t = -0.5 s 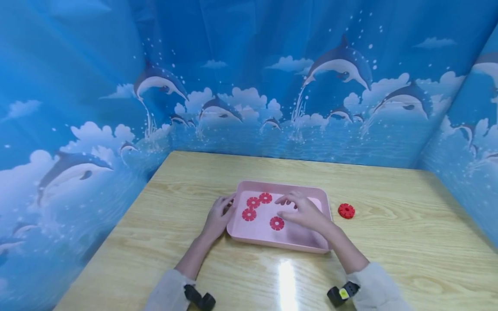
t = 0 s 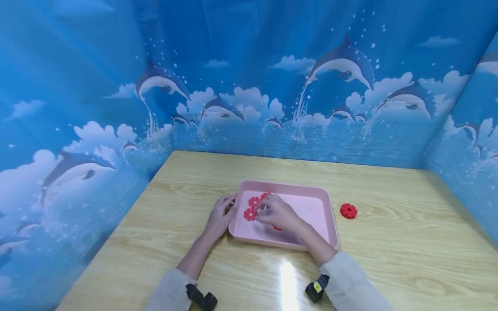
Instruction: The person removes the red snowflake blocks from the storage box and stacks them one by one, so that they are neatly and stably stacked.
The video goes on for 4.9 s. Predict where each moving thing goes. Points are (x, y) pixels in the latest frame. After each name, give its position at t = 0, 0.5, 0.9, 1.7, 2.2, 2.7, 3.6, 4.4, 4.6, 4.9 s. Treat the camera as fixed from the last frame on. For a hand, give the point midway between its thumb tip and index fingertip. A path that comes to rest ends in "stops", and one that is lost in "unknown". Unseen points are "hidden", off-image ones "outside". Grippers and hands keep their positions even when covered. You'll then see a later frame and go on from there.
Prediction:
red snowflake block: (250, 214) (250, 214) (250, 214) (255, 210) (267, 206) (285, 204) (318, 201) (347, 201) (351, 204) (352, 207)
right hand: (256, 215) (254, 216) (253, 216) (257, 213) (271, 209) (288, 207) (324, 205) (352, 204) (357, 207) (357, 208)

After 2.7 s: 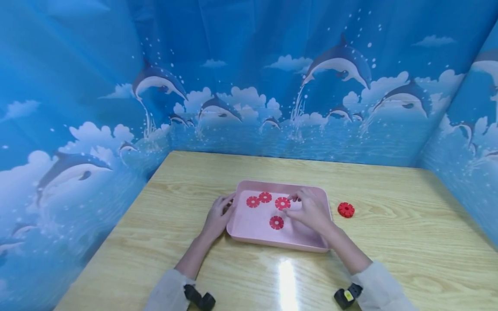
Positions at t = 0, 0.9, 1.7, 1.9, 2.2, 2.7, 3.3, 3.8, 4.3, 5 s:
red snowflake block: (282, 204) (316, 200) (344, 200) (348, 203) (349, 205) stops
right hand: (286, 207) (322, 204) (349, 203) (354, 205) (355, 207) (354, 209) stops

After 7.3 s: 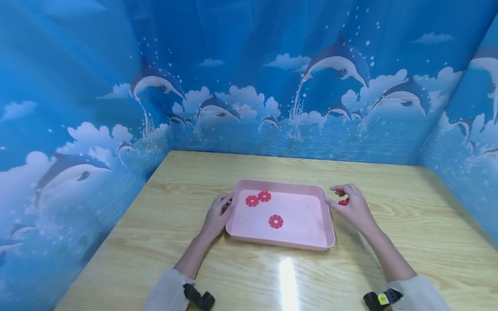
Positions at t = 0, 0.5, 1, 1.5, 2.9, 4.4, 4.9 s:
red snowflake block: (265, 196) (265, 196) (265, 196) (265, 196) (265, 196) (297, 192) (309, 194)
right hand: (328, 195) (292, 190) (267, 193) (266, 196) (267, 198) (301, 194) (314, 196)

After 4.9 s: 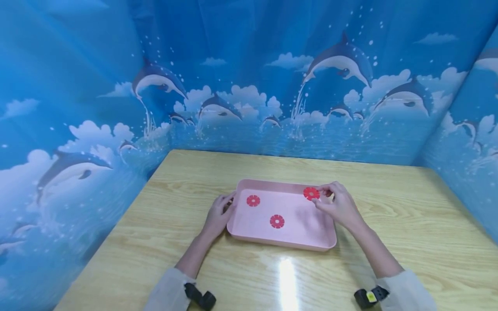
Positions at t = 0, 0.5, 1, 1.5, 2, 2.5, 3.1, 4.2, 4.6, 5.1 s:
red snowflake block: (311, 194) (333, 195) (347, 198) (350, 202) (348, 206) stops
right hand: (316, 196) (338, 198) (351, 201) (354, 205) (353, 208) (353, 209) (352, 209) (352, 209) (354, 206) (328, 199)

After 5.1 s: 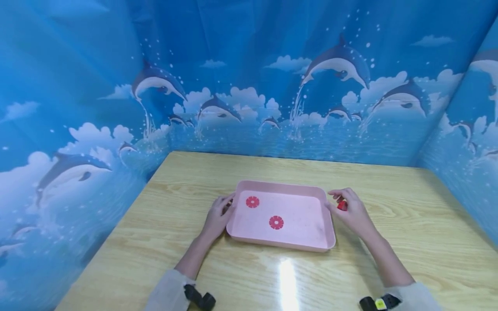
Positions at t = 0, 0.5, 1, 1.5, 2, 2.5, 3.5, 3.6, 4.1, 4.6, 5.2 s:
red snowflake block: (252, 202) (252, 202) (252, 202) (252, 202) (252, 202) (254, 202) (267, 198) (270, 198) (291, 196) (313, 195) (337, 195)
right hand: (327, 199) (279, 197) (258, 201) (256, 204) (256, 204) (257, 204) (271, 201) (273, 201) (295, 200) (318, 198) (342, 199)

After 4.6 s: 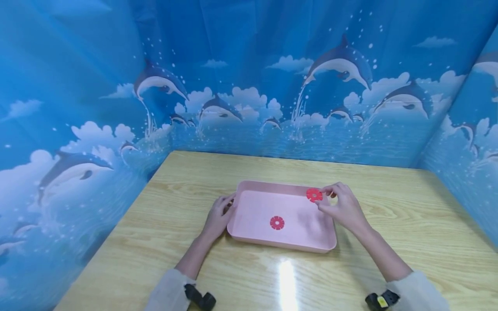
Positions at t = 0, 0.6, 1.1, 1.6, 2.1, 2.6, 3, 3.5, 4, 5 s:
red snowflake block: (314, 195) (339, 196) (350, 200) (349, 205) stops
right hand: (319, 198) (344, 200) (355, 203) (355, 208) (354, 210) (354, 211) (354, 210) (354, 210) (347, 205) (286, 217)

